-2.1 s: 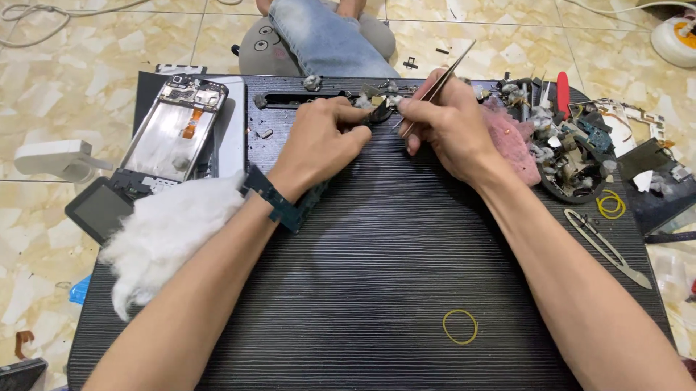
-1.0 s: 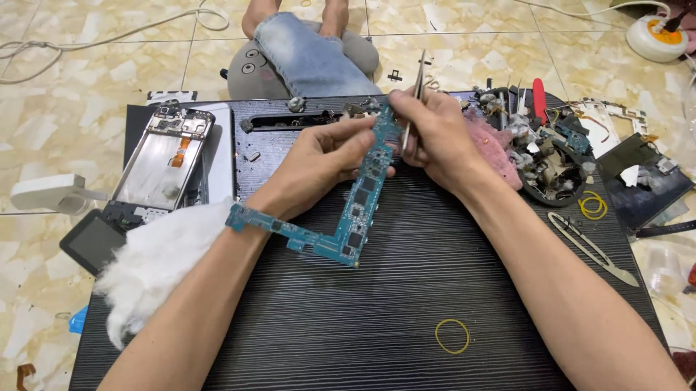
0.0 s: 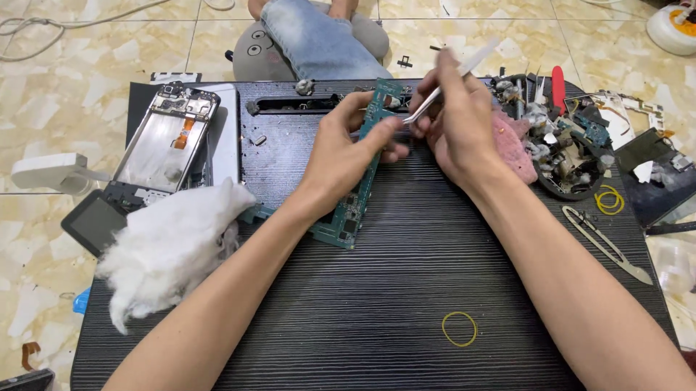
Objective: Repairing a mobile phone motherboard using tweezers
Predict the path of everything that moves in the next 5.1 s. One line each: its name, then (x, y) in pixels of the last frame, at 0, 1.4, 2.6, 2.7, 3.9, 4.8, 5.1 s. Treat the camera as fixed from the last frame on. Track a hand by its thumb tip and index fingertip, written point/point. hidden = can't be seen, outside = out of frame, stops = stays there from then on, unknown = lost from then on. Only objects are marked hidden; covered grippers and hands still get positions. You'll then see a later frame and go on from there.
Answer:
metal tweezers: (451, 79) (424, 101) (421, 106) (421, 106) (418, 105) (424, 99) (423, 99)
left hand: (400, 118)/(389, 99) (375, 109)/(360, 92) (375, 113)/(369, 96) stops
right hand: (442, 50)/(424, 86) (400, 97)/(396, 91) (386, 114)/(402, 112) (384, 114)/(401, 111) (382, 117)/(405, 111) (390, 106)/(401, 109) (388, 105)/(401, 109)

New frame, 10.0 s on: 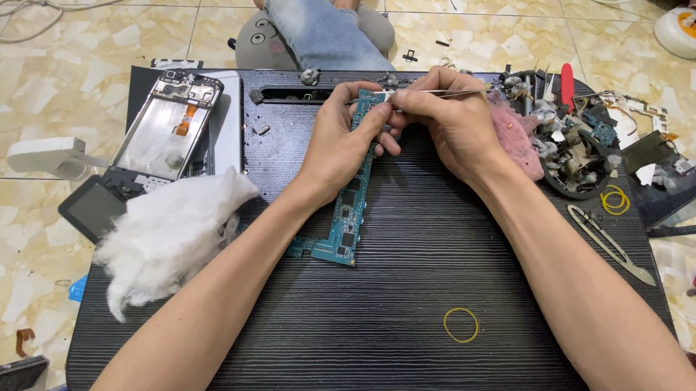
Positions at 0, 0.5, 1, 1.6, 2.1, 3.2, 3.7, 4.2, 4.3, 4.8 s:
metal tweezers: (432, 92) (424, 104) (432, 93) stops

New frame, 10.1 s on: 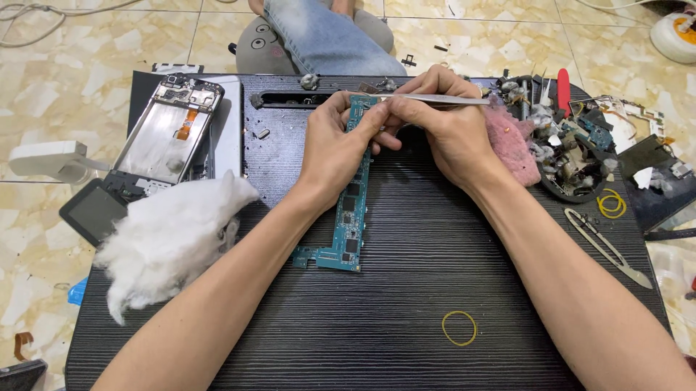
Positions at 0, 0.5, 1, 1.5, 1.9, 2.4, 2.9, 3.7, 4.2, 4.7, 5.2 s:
left hand: (390, 102)/(382, 103) (390, 103)/(383, 106) (388, 100)/(378, 109) (387, 103)/(385, 110) (390, 105)/(385, 106) (387, 102)/(383, 111) (390, 106)/(392, 107) (394, 118)/(391, 92) (386, 102)/(385, 103) (386, 103)/(388, 104) (385, 101)/(382, 103)

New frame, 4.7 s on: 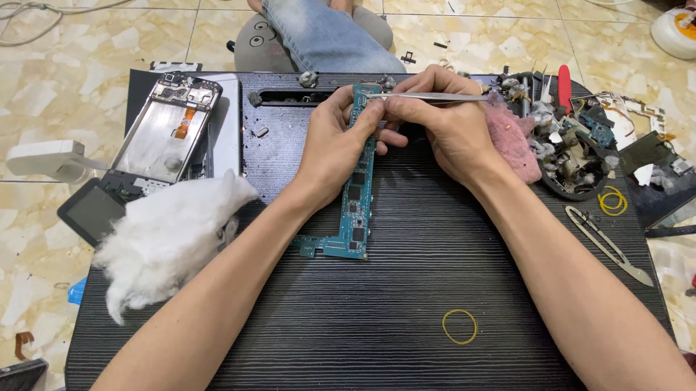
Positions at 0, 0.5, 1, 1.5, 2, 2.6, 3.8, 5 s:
teal L-shaped circuit board: (358, 189) (356, 189) (356, 188) (354, 190) (355, 190) (352, 191) (347, 191) (342, 194)
left hand: (386, 100)/(387, 101) (385, 99)/(381, 101) (385, 98)/(377, 109) (381, 98)/(369, 95) (383, 96)/(384, 103) (385, 97)/(385, 108) (387, 102)/(386, 114) (389, 104)/(392, 116)
right hand: (392, 100)/(412, 107) (394, 98)/(406, 103) (395, 98)/(404, 101) (385, 100)/(397, 102) (389, 98)/(404, 105) (387, 101)/(401, 104) (390, 105)/(412, 109) (391, 106)/(409, 109)

